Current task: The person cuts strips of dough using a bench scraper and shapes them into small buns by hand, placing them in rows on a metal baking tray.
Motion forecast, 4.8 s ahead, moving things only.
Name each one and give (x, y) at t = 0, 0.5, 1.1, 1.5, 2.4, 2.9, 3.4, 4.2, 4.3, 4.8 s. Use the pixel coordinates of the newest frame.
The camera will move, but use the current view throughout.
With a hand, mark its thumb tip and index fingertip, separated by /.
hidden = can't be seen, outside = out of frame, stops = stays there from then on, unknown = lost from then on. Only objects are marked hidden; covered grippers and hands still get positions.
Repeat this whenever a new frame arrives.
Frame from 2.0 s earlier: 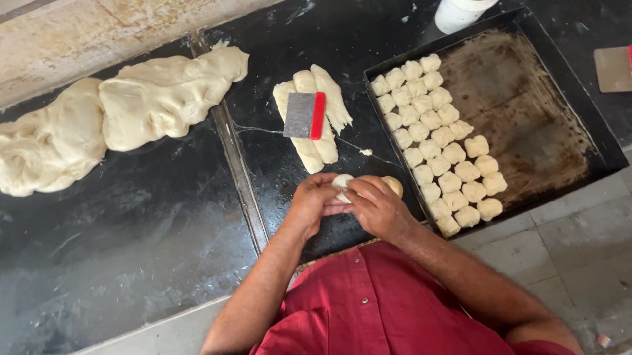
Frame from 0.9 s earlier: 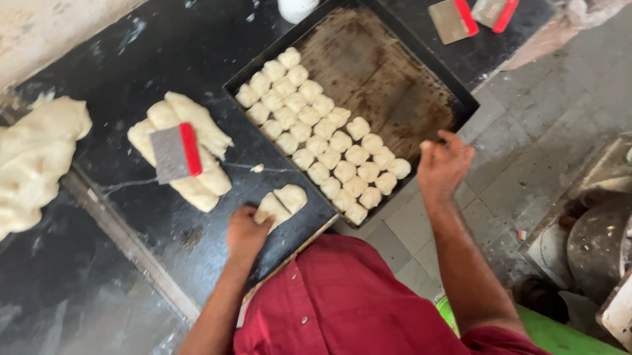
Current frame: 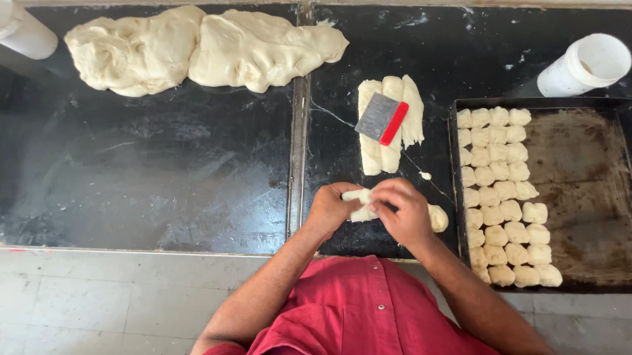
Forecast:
small dough piece: (359, 203) (376, 198) (393, 204) (369, 202) (394, 198) (517, 159) (549, 113) stops
small dough piece: (436, 218) (436, 218) (436, 218) (436, 218) (436, 218) (436, 218) (436, 218) (401, 229) (397, 228) (377, 197)
tiny dough scrap: (426, 176) (426, 176) (426, 176) (426, 176) (426, 176) (426, 176) (426, 176) (426, 176) (426, 176) (409, 192)
left hand: (363, 202)/(364, 191) (375, 193)/(381, 185) (392, 216)/(389, 189) (381, 195)/(382, 201) (389, 193)/(392, 184) (375, 203)/(380, 195) (370, 224)/(373, 210) (393, 228)/(397, 205) (404, 227)/(409, 215) (380, 197)/(373, 188)
right hand: (375, 201)/(377, 193) (388, 216)/(389, 199) (391, 203)/(394, 196) (444, 216)/(438, 214) (400, 211)/(399, 203) (531, 167)/(549, 147) (597, 99)/(587, 111) (409, 225)/(405, 216) (408, 220)/(404, 209) (417, 193)/(415, 187)

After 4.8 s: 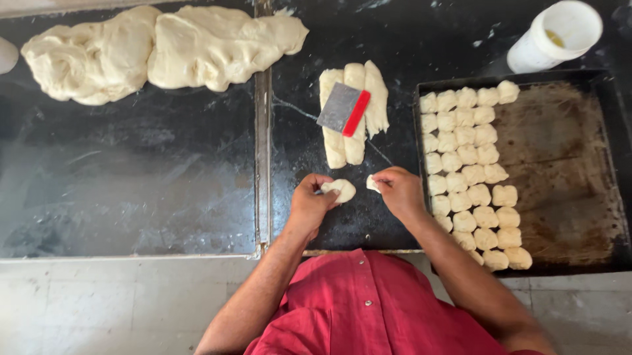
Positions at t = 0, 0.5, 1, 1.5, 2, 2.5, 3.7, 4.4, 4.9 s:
small dough piece: (508, 92) (508, 92) (508, 92) (508, 92) (508, 92) (508, 92) (508, 92) (508, 92) (522, 84)
small dough piece: (339, 190) (350, 203) (350, 196) (356, 204) (356, 195) (349, 190) (519, 110) stops
tiny dough scrap: (373, 183) hidden hidden hidden (404, 164) stops
left hand: (338, 190)/(332, 181) (351, 202)/(346, 194) (353, 200)/(347, 191) (345, 202)/(351, 193) (344, 208)/(341, 169) (344, 190)/(351, 178) (327, 201)/(330, 197) (278, 202)/(283, 198) (286, 214)/(289, 210)
right hand: (375, 184)/(373, 178) (349, 198)/(358, 186) (362, 193)/(353, 184) (350, 213)/(359, 211) (374, 178)/(371, 175) (353, 213)/(350, 195) (541, 107)/(544, 102) (496, 126)/(505, 112) (523, 77)/(527, 87)

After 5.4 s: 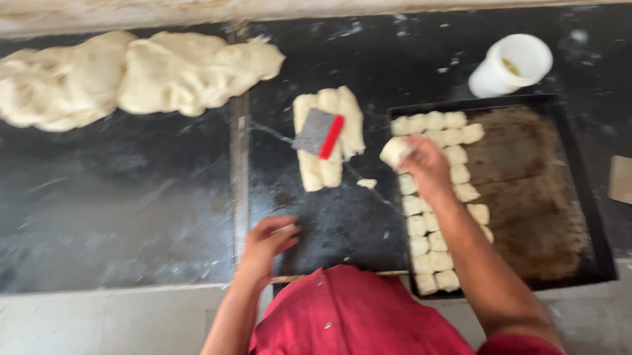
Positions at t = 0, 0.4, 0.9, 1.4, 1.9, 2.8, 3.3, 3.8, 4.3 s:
bench scraper with red handle: (319, 133) (319, 133) (319, 133) (319, 133) (319, 133) (315, 138) (327, 136) (337, 143) (337, 143)
small dough piece: (396, 153) (311, 211) (298, 205) (326, 204) (511, 120) (442, 129) stops
long dough strip: (306, 152) (306, 152) (306, 152) (306, 152) (306, 152) (306, 152) (306, 152) (309, 157) (381, 209)
left hand: (289, 230)/(289, 221) (317, 210)/(318, 197) (309, 205)/(304, 193) (322, 204)/(328, 195) (297, 216)/(297, 210) (262, 226)/(264, 221) (229, 239)/(232, 234) (261, 212)/(259, 207) (350, 208)/(351, 189)
right hand: (401, 159)/(406, 141) (324, 219)/(324, 195) (329, 254)/(330, 249) (328, 225)/(332, 192) (492, 133)/(512, 120) (324, 132)/(346, 125) (328, 94)/(341, 78) (294, 137)/(289, 123) (379, 213)/(377, 190)

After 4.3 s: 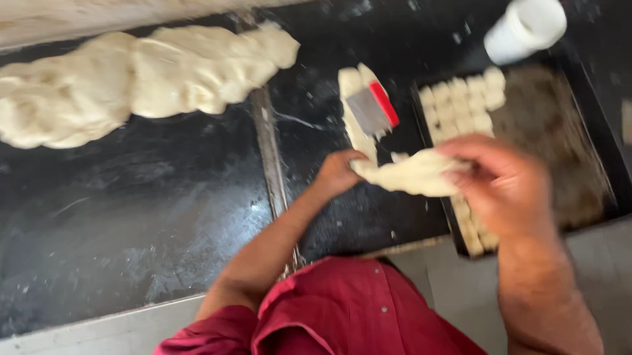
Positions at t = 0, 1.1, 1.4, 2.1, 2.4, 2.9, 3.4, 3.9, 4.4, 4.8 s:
bench scraper with red handle: (372, 108) (372, 108) (372, 108) (372, 108) (372, 108) (365, 93) (277, 227) (316, 216) (402, 188) (423, 153)
long dough strip: (413, 173) (365, 201) (375, 205) (366, 212) (344, 209) (344, 209) (344, 209) hidden hidden hidden
small dough piece: hidden hidden hidden hidden hidden hidden (266, 230) (250, 230) (268, 215) (287, 195)
left hand: (371, 177)/(368, 159) (333, 223)/(323, 206) (322, 225)/(311, 210) (278, 218)/(282, 205) (219, 232)/(214, 223) (235, 223)/(228, 218) (242, 215)/(235, 207) (254, 231)/(245, 227) (272, 218)/(264, 207) (289, 202)/(283, 190)
right hand: (442, 170)/(440, 146) (391, 217)/(378, 202) (370, 231)/(355, 210) (310, 249)/(292, 227) (272, 216)/(263, 210) (363, 90)/(388, 73) (301, 206)/(300, 184) (341, 206)/(341, 186) (397, 186)/(397, 170) (409, 161)/(416, 144)

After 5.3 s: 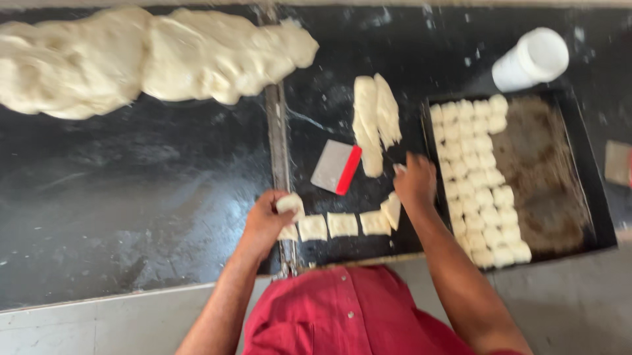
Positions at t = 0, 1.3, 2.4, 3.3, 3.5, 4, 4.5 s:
small dough piece: (289, 205) (337, 209) (359, 224) (345, 199) (356, 196) (364, 195) (509, 180)
left hand: (294, 211)/(291, 198) (336, 208)/(336, 195) (357, 226)/(359, 200) (343, 207)/(339, 191) (353, 207)/(352, 190) (351, 200)/(357, 184) (315, 202)/(319, 193)
right hand: (400, 172)/(409, 156) (367, 229)/(364, 210) (363, 220)/(357, 211) (365, 198)/(359, 190) (359, 198)/(361, 180) (366, 213)/(366, 204) (486, 184)/(504, 170)

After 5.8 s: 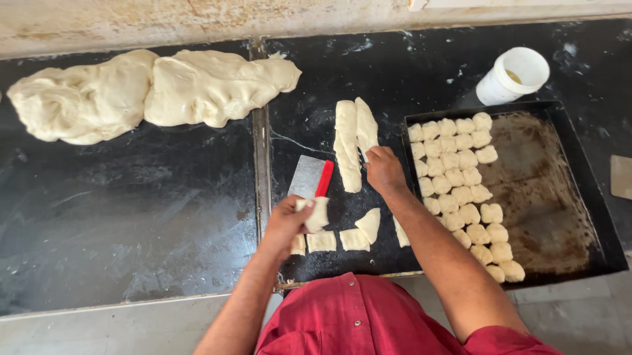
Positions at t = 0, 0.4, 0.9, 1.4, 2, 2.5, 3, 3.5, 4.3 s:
small dough piece: (314, 213) (335, 209) (351, 221) (351, 212) (360, 220) (347, 213) (345, 211) (394, 217) (513, 164)
left hand: (312, 202)/(312, 205) (332, 214)/(327, 202) (348, 224)/(353, 208) (348, 218)/(354, 203) (358, 227)/(357, 216) (350, 228)/(348, 212) (346, 210)/(347, 196) (363, 219)/(370, 213) (296, 241)/(287, 240)
right hand: (367, 164)/(366, 156) (367, 186)/(366, 183) (360, 213)/(364, 198) (360, 219)/(361, 213) (358, 223)/(365, 219) (382, 196)/(382, 183) (350, 226)/(352, 212) (389, 223)/(396, 202) (474, 165)/(470, 159)

